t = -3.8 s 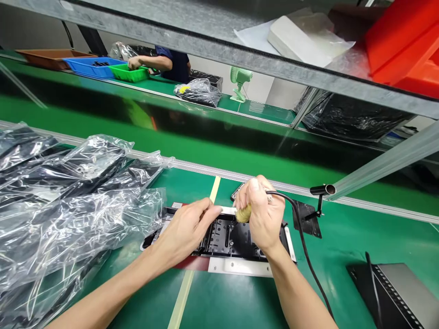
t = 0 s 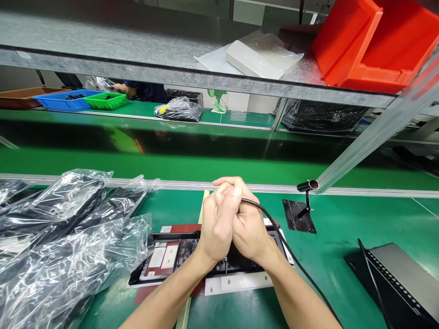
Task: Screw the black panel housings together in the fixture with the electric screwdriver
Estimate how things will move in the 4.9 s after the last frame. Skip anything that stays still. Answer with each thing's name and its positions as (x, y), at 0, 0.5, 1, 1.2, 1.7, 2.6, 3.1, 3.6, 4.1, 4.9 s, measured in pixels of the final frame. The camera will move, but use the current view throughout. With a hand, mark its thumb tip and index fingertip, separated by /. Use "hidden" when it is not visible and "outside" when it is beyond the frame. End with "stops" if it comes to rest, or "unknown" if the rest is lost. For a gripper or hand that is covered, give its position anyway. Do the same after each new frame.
right hand: (220, 200)/(211, 195) (219, 199)/(211, 207) (216, 199)/(210, 205) (215, 199)/(210, 203) (214, 202)/(209, 207) (214, 202)/(210, 202) (216, 202)/(211, 212) (215, 201)/(210, 203) stops

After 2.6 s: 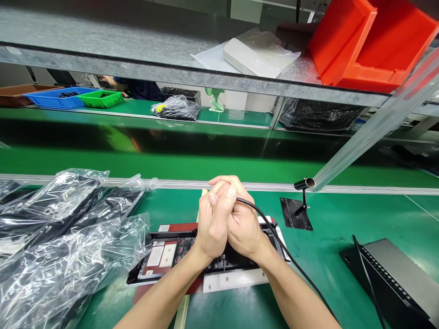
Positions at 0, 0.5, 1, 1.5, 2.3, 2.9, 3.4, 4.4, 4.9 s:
left hand: (232, 187)/(238, 211) (236, 191)/(237, 213) (237, 187)/(240, 212) (235, 188)/(243, 211) (230, 187)/(241, 211) (230, 187)/(248, 209) (229, 188)/(244, 210) (227, 188)/(236, 212) (227, 186)/(238, 210)
right hand: (211, 200)/(207, 200) (213, 200)/(208, 209) (213, 199)/(208, 201) stops

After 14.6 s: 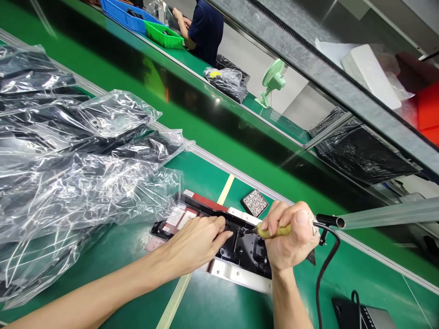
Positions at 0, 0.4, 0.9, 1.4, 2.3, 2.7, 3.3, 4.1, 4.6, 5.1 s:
yellow-handled corded tool: (280, 230) (279, 232) (278, 232) (279, 232) (279, 232) (279, 232) (279, 232) (280, 232) (295, 232) outside
right hand: (296, 208)/(283, 229) (298, 208)/(285, 230) (298, 210)/(287, 231) (296, 212)/(287, 233) (298, 211)/(284, 231) (299, 211)/(285, 232) (300, 211)/(286, 232) (297, 210)/(284, 230) (332, 215)/(314, 228) outside

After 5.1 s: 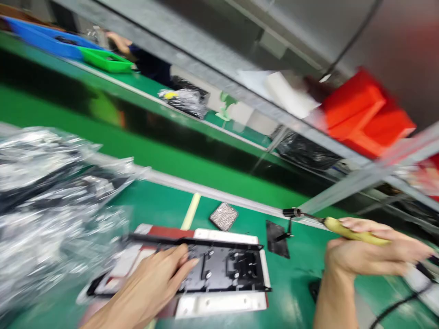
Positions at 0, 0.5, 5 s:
yellow-handled corded tool: (350, 233) (318, 215) (315, 217)
black panel housing: (191, 268) (191, 268) (257, 197)
empty clear plastic bag: (58, 245) (58, 245) (233, 165)
left hand: (189, 258)/(177, 272) (190, 259)/(174, 270) (228, 186)/(227, 178)
right hand: (427, 261)/(378, 240) (344, 209)/(327, 213) (269, 220)/(264, 219)

